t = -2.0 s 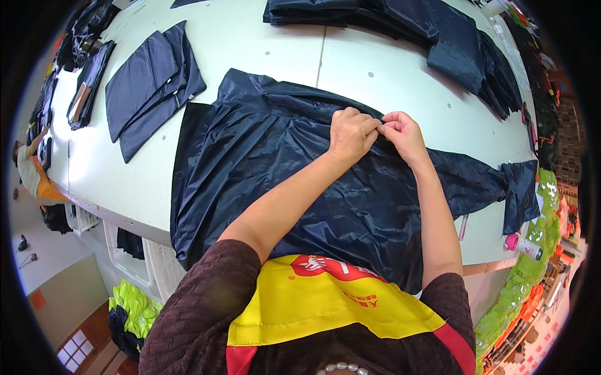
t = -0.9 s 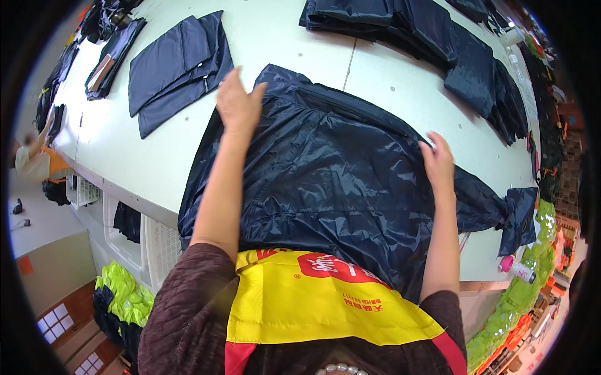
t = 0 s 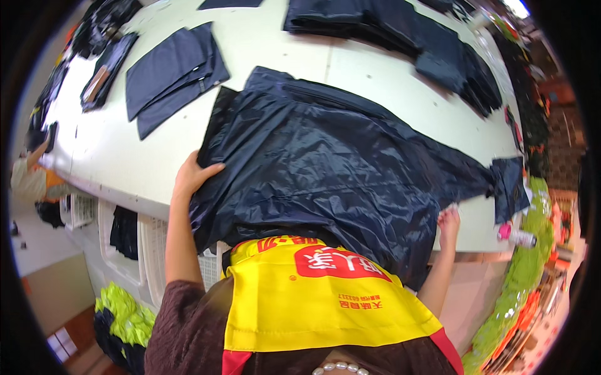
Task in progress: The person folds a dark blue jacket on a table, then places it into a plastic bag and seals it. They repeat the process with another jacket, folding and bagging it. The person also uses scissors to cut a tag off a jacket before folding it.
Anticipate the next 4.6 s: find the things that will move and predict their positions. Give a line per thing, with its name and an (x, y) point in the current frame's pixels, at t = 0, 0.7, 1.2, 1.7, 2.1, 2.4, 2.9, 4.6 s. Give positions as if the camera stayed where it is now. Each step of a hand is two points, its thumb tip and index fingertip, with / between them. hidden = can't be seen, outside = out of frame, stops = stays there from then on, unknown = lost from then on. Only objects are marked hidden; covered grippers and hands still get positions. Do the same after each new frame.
dark blue jacket: (324, 169) (314, 205) (346, 147) (350, 120) (345, 125) (334, 140) (330, 143) (327, 170)
pink thread snips: (449, 208) hidden hidden (373, 232) (369, 229) (354, 198) (291, 187) (315, 233)
left hand: (222, 166)/(199, 150) (178, 224)/(179, 211) outside (198, 158)/(190, 138) (221, 165)/(222, 143) (239, 198)/(241, 186) (259, 196)/(267, 179) (281, 219)/(290, 226)
right hand: (447, 211)/(446, 211) (439, 205)/(441, 197) unknown

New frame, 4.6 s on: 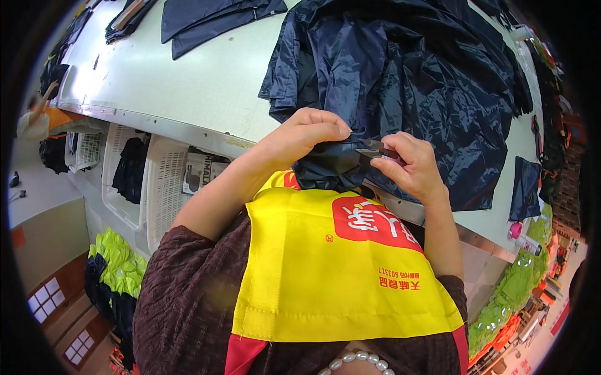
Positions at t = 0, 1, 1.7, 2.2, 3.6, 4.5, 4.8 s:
dark blue jacket: (399, 89) (396, 80) (392, 77) (394, 79) (385, 78) (398, 80) (395, 78)
pink thread snips: (377, 151) (370, 158) (410, 141) (430, 133) (379, 190) (280, 99) (282, 100)
left hand: (342, 130)/(349, 140) (328, 134)/(328, 123) (366, 145)/(366, 141) (351, 163)/(353, 157) (252, 64)/(259, 59) (271, 73)/(276, 68) (274, 76)/(279, 71)
right hand: (374, 163)/(383, 152) (342, 188)/(353, 164) (391, 144)/(400, 146) (424, 137)/(428, 136) (367, 196)/(371, 180) (295, 111)/(302, 112) (299, 111)/(303, 113)

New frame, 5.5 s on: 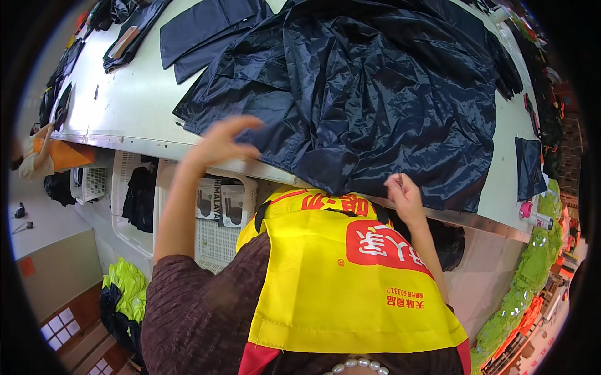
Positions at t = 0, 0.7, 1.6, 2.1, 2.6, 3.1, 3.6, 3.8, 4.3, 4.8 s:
dark blue jacket: (357, 98) (387, 99) (394, 107) (373, 110) (375, 105) (373, 98) (394, 95) (403, 100) (384, 89) (389, 91)
pink thread snips: (401, 183) (363, 183) (466, 191) (433, 200) (420, 195) (434, 201) (425, 210) (453, 177) (487, 125) (418, 198)
left hand: (253, 157)/(260, 123) (215, 114)/(216, 101) (413, 152)/(415, 147) (404, 138)/(404, 133) (400, 137)/(406, 126) (380, 133)/(401, 127) (381, 169)/(379, 167) (348, 198)/(344, 193) (348, 183)/(342, 181) (339, 112)/(356, 110)
right hand: (389, 182)/(386, 186) (352, 189)/(361, 181) (467, 194)/(468, 192) (431, 201)/(434, 192) (418, 197)/(420, 190) (433, 203)/(431, 195) (422, 213)/(424, 207) (439, 212)/(438, 211) (479, 120)/(476, 123) (424, 177)/(428, 176)

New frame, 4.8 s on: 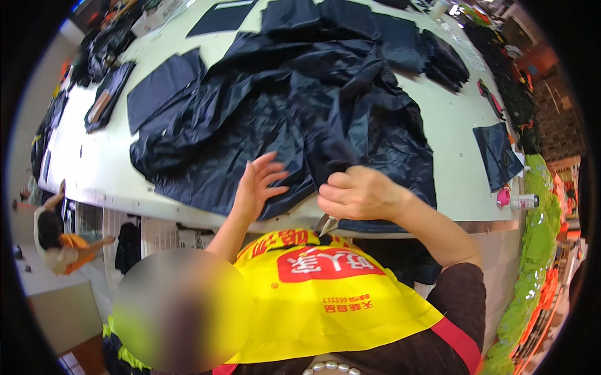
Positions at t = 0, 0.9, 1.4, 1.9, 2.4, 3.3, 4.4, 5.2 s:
dark blue jacket: (296, 131) (271, 150) (274, 149) (276, 151) (277, 150) (275, 155) stops
pink thread snips: (329, 223) (347, 183) (352, 185) (339, 203) (363, 182) (354, 229) (351, 210) (344, 211)
left hand: (252, 163)/(274, 156) (268, 194)/(266, 161) (309, 196)/(311, 201) (306, 192)/(316, 195) (302, 187)/(307, 184) (311, 196)/(312, 209) (311, 195)/(319, 205) (313, 196)/(320, 207)
right hand: (332, 203)/(334, 201) (332, 188)/(331, 188) (339, 192)/(336, 196) (327, 206)/(333, 194) (346, 192)/(347, 193) (335, 234)/(342, 223) (347, 220)/(361, 206) (339, 222)/(352, 207)

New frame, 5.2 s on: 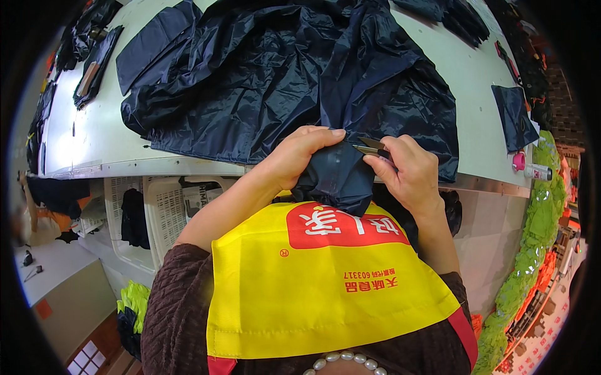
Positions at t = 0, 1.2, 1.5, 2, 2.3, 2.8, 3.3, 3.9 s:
dark blue jacket: (296, 82) (326, 68) (325, 64) (326, 64) (307, 76) (228, 106) (188, 179) (174, 254)
pink thread snips: (376, 148) (477, 150) stops
left hand: (338, 130)/(345, 144) (317, 183)/(328, 153) (302, 108)/(298, 107) (283, 136)/(287, 133) (178, 213)/(179, 210) (282, 126)/(276, 106) (198, 282)/(188, 277) (92, 312)/(93, 305)
right hand: (368, 161)/(383, 145) (373, 135)/(366, 125) (330, 161)/(334, 141) (363, 142)/(360, 133) (406, 100)/(418, 78) (282, 249)/(270, 232) (225, 56)/(202, 55) (256, 209)/(256, 205)

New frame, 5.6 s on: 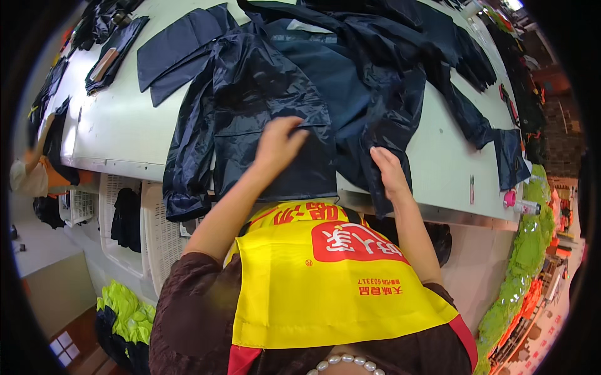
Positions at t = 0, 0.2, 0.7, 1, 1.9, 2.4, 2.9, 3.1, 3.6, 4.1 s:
dark blue jacket: (305, 103) (312, 110) (316, 119) (318, 118) (325, 114) (315, 112) (315, 112) (315, 109) (322, 110) (324, 113)
left hand: (294, 130)/(289, 117) (353, 150)/(349, 149) (355, 155)/(352, 159) (354, 149)/(352, 153) (381, 143)/(374, 140) (325, 165)/(322, 168) (298, 177)/(310, 194) (291, 155)/(299, 157) (342, 158)/(346, 165) (348, 163)/(352, 168)
right hand: (371, 151)/(373, 161) (360, 152)/(359, 159) (358, 174)/(364, 167) (359, 177)/(361, 176) (386, 164)/(382, 164) (348, 164)/(351, 159) (340, 152)/(341, 146) (345, 154)/(345, 147) (361, 159)/(361, 154) (363, 167)/(365, 164)

